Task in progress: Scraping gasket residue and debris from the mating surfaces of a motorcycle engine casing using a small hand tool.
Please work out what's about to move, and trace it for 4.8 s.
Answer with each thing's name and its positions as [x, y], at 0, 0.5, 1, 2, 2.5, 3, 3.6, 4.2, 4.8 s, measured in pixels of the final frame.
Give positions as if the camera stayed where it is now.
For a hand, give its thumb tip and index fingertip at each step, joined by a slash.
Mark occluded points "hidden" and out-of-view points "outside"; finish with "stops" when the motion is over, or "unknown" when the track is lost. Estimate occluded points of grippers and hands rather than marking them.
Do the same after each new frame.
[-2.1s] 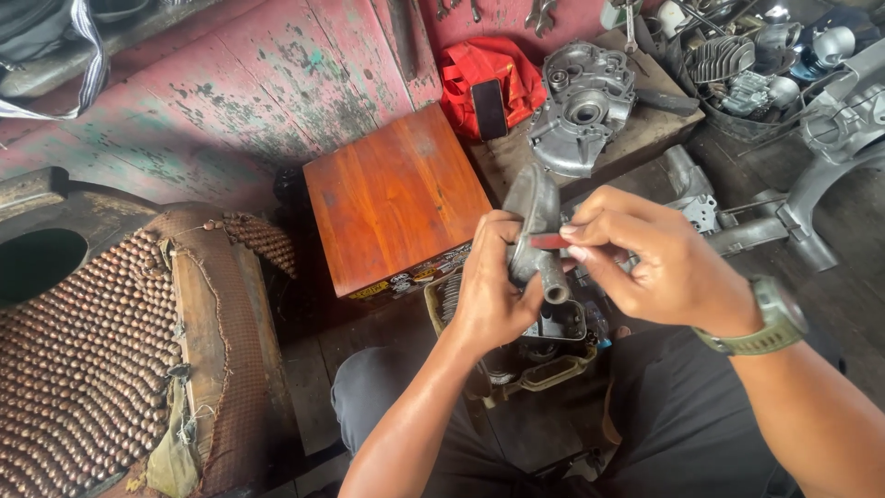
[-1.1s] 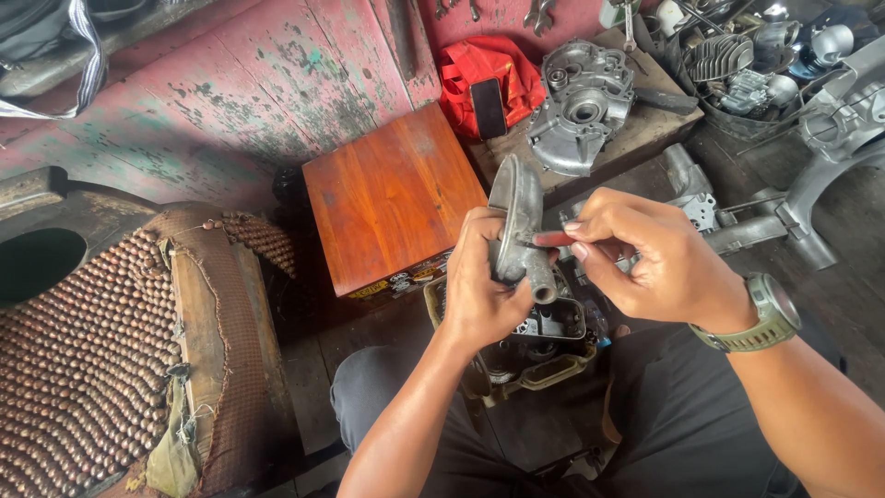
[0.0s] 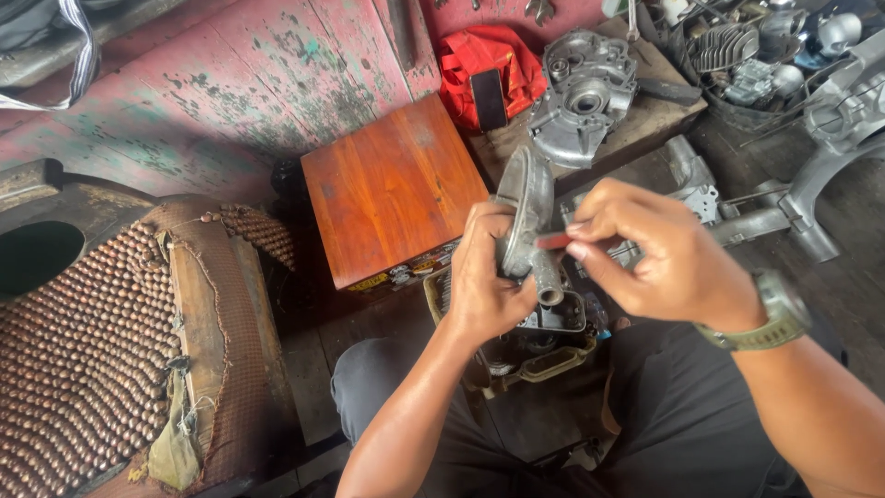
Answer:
round gray metal engine cover with spout: [528, 217] [533, 218] [523, 212] [511, 190] [493, 185] [490, 182] [487, 195] [484, 202] [478, 200]
small red-handled wire brush: [557, 241] [553, 244] [588, 213] [552, 252] [571, 231] [568, 228] [570, 222] [536, 253] [543, 252]
left hand: [550, 258]/[519, 238] [553, 261]/[525, 238] [551, 251]/[516, 230] [552, 250]/[533, 214] [516, 240]/[521, 212] [501, 246]/[521, 210] [507, 242]/[527, 206] [539, 237]/[524, 208] [550, 238]/[522, 205]
right hand: [573, 250]/[585, 250] [569, 252]/[589, 252] [606, 215]/[616, 218] [573, 231]/[568, 249] [588, 224]/[593, 223] [586, 230]/[587, 223] [592, 204]/[585, 213] [563, 218]/[551, 246] [576, 212]/[562, 240]

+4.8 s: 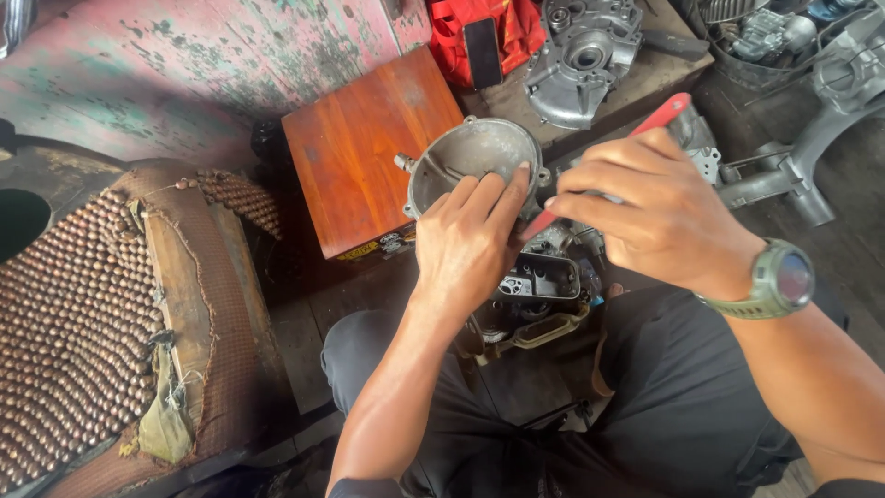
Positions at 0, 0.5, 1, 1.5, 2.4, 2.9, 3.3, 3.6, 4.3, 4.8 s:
round gray metal engine cover with spout: [476, 165] [467, 159] [470, 161] [475, 161] [523, 192] [533, 194] [526, 185] [532, 181] [539, 195] [529, 186]
small red-handled wire brush: [545, 221] [551, 226] [550, 242] [606, 151] [544, 183] [543, 181] [563, 163] [566, 157] [544, 179] [533, 186]
left hand: [553, 207]/[523, 170] [485, 211]/[515, 165] [485, 208]/[517, 169] [512, 197]/[504, 161] [526, 201]/[526, 153] [540, 206]/[529, 148] [535, 200]/[522, 141] [531, 200]/[520, 142] [501, 192]/[531, 157] [482, 172]/[534, 160]
right hand: [581, 178]/[565, 209] [576, 201]/[565, 223] [583, 204]/[565, 234] [643, 123]/[632, 147] [559, 181]/[580, 197] [566, 173]/[577, 190] [585, 159]/[604, 176] [589, 147]/[608, 168] [565, 170]/[563, 173] [556, 179]/[565, 195]

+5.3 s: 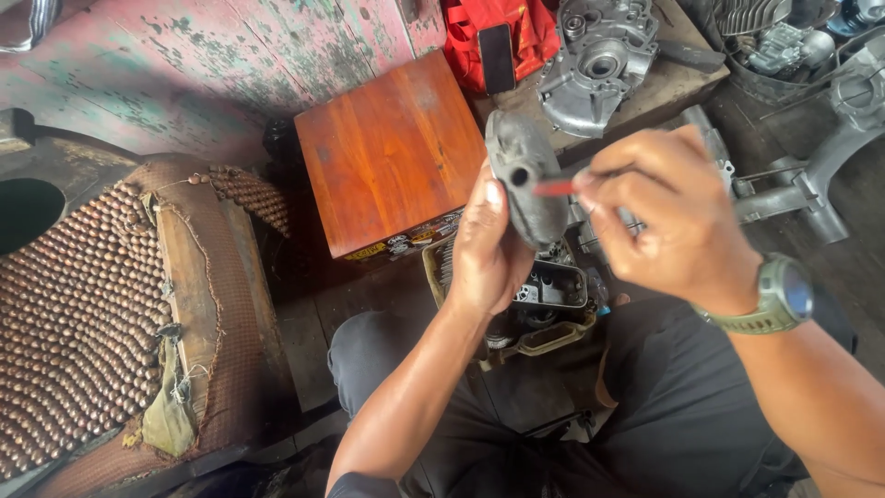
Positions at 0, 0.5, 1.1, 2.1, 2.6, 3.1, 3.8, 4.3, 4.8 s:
round gray metal engine cover with spout: [524, 180] [520, 182] [521, 166] [500, 160] [500, 164] [506, 161] [504, 167] [512, 168] [505, 163]
small red-handled wire brush: [559, 188] [554, 197] [566, 181] [553, 204] [555, 208] [543, 212] [581, 188] [546, 209] [558, 206]
left hand: [495, 187]/[528, 148] [492, 187]/[519, 184] [504, 202]/[532, 171] [507, 201]/[518, 177] [493, 198]/[505, 181] [506, 207]/[518, 204] [492, 210]/[505, 198] [498, 201]/[510, 194] [507, 203]/[519, 200]
right hand: [580, 188]/[596, 205] [583, 197]/[597, 212] [594, 198]/[598, 195] [569, 216]/[578, 213] [579, 218]/[590, 222] [564, 222]/[585, 233] [601, 194]/[628, 218] [565, 216]/[590, 238] [580, 206]/[600, 219]

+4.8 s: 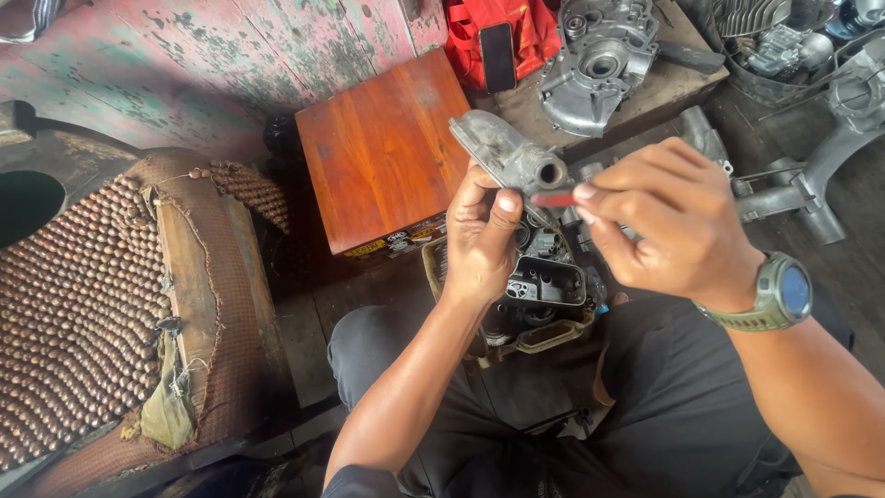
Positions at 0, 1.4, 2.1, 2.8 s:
round gray metal engine cover with spout: [506, 156] [518, 165] [568, 191] [571, 209]
small red-handled wire brush: [559, 199] [556, 185] [656, 148] [650, 150]
left hand: [508, 196]/[520, 194] [524, 190]/[527, 193] [565, 202]/[538, 246] [528, 204]/[551, 175]
right hand: [580, 200]/[600, 213] [575, 194]/[586, 187] [605, 159]/[607, 139] [677, 159]/[638, 109]

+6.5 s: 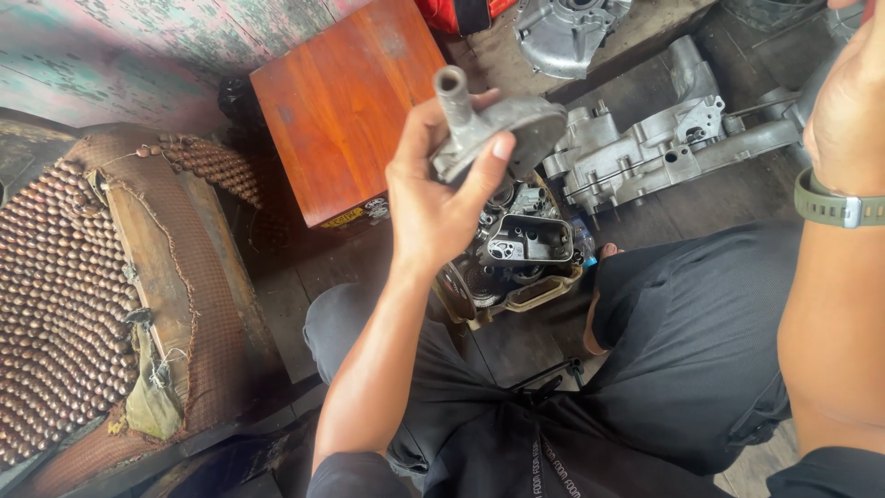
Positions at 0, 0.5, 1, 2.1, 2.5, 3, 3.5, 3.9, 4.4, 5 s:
round gray metal engine cover with spout: [498, 130] [513, 144] [519, 145] [531, 166] [529, 158] [521, 146] [515, 148] [513, 148] [520, 148] [507, 143]
small red-handled wire brush: hidden hidden hidden [572, 154] [542, 176] [539, 161] [563, 141] [592, 117] [576, 142] [560, 140]
left hand: [504, 144]/[477, 109] [535, 160]/[497, 118] [542, 168]/[505, 118] [567, 182]/[532, 130] [561, 173]/[523, 123] [548, 160]/[512, 118] [548, 153]/[500, 115] [551, 149]/[496, 122] [548, 157]/[501, 124] [542, 148]/[490, 115]

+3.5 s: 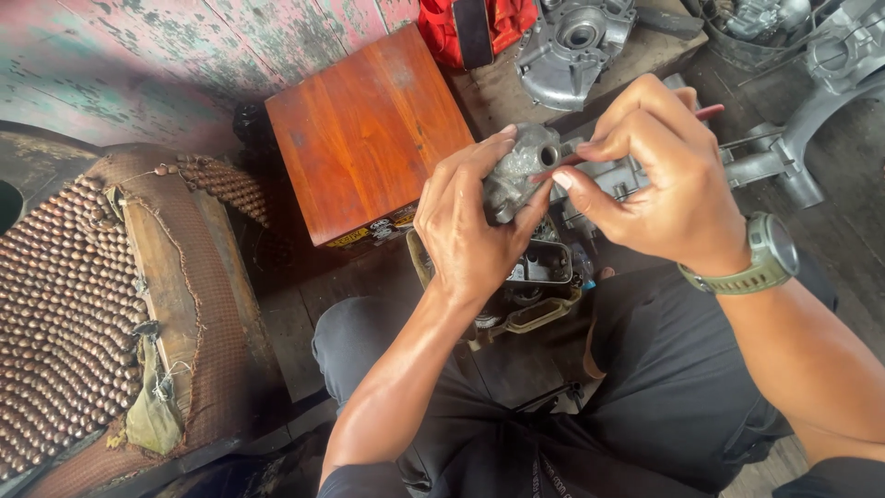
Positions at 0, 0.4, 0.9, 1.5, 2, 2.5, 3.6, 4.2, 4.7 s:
round gray metal engine cover with spout: [520, 170] [518, 170] [525, 170] [513, 166] [508, 160] [505, 161] [517, 164] [517, 158] [490, 150]
small red-handled wire brush: [564, 165] [590, 144] [576, 166] [562, 163] [548, 161] [549, 160] [551, 171] [533, 188] [488, 199]
left hand: [550, 176]/[507, 141] [553, 171]/[503, 146] [550, 179]/[508, 148] [545, 171]/[498, 140] [536, 167]/[491, 137] [536, 168]/[489, 141] [542, 175]/[497, 147] [541, 177]/[498, 147] [514, 182]/[471, 150]
right hand: [550, 180]/[592, 170] [591, 143]/[632, 146] [563, 178]/[597, 169] [568, 168]/[593, 167] [554, 171]/[586, 176] [555, 172]/[587, 176] [557, 179]/[585, 181] [550, 179]/[582, 179] [500, 190]/[540, 194]

